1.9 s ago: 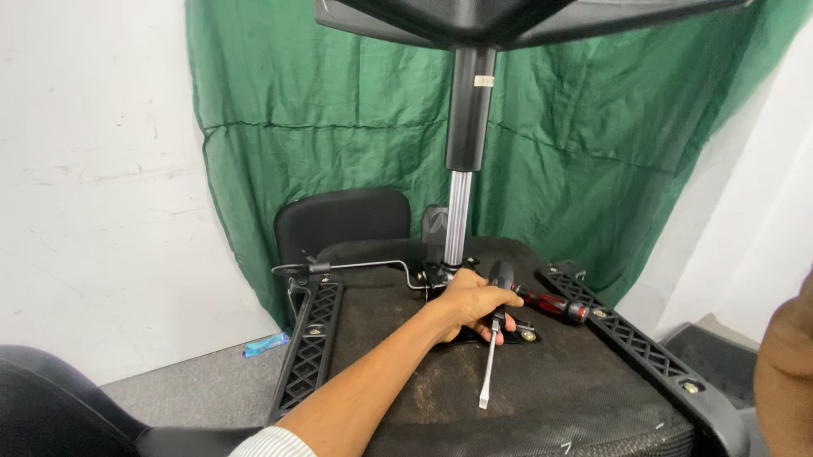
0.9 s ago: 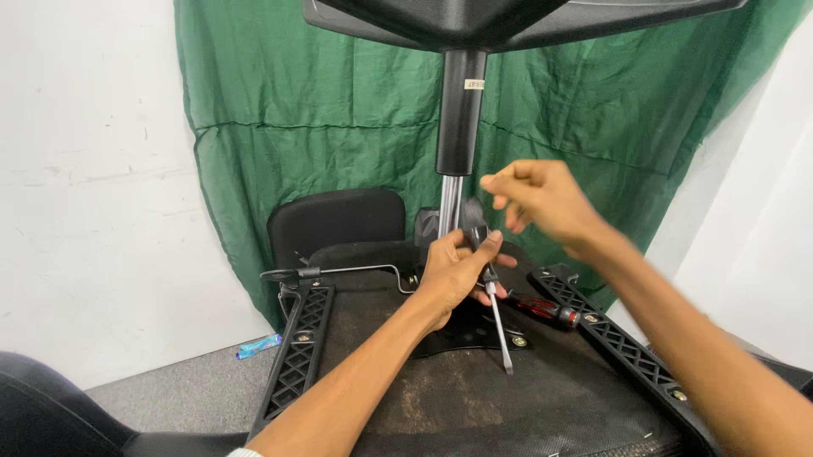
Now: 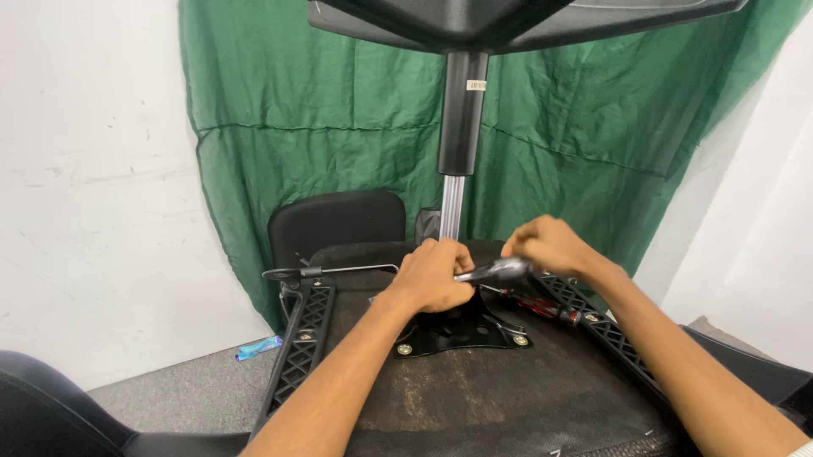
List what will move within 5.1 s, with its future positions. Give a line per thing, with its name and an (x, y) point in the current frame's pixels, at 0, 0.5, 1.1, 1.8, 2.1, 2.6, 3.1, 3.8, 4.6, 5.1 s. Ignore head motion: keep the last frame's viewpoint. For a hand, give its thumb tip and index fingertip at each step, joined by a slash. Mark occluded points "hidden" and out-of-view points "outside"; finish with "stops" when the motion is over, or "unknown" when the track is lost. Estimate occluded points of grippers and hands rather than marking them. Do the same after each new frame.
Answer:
black-handled flathead screwdriver: (476, 273) (430, 313) (452, 318) (364, 358) (357, 349) (345, 335) stops
red and black screwdriver: (533, 306) (538, 309) (538, 304) (537, 305) (540, 303) (526, 258) (522, 224) (527, 207) (521, 244) (526, 252)
left hand: (460, 290)/(461, 274) (423, 325)/(419, 316) (427, 327)/(440, 311) (393, 314)/(396, 294) (417, 291)/(413, 270) (468, 303)/(478, 292) (470, 307)/(479, 295) (507, 287)/(495, 243) (527, 291)/(531, 299) (534, 302)/(534, 314)
right hand: (519, 251)/(511, 258) (526, 311)/(516, 295) (526, 293)/(506, 271) (529, 296)/(505, 277) (525, 297)/(503, 270) (542, 254)/(505, 243) (527, 231)/(511, 224) (557, 178)/(525, 206) (521, 205)/(502, 206) (524, 215)/(506, 201)

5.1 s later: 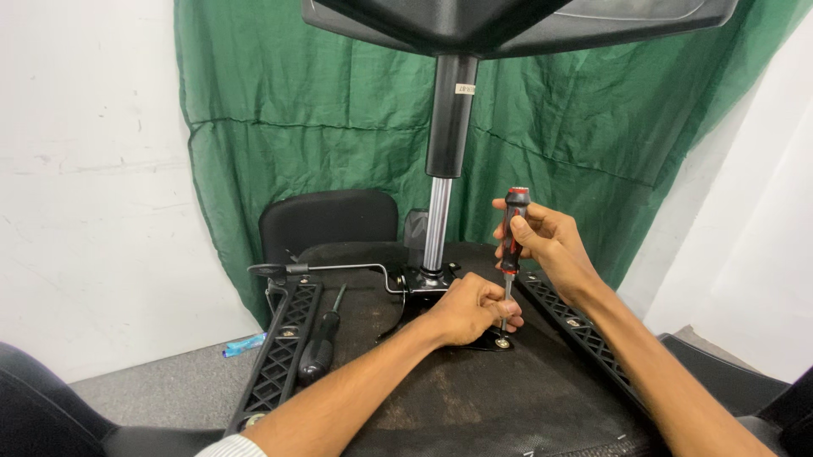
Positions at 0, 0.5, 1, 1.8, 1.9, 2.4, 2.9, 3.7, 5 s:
left hand: (519, 305)/(518, 317) (518, 312)/(516, 322) (520, 319)/(509, 323) (515, 321)/(504, 319) (516, 322)/(504, 319) (515, 326)/(501, 320) (514, 326)/(502, 319) (516, 318)/(506, 316) (514, 327)/(503, 320)
right hand: (512, 218)/(494, 204) (508, 217)/(502, 212) (525, 205)/(515, 189) (541, 194)/(525, 192) (548, 192)/(524, 192) (535, 195)/(519, 191) stops

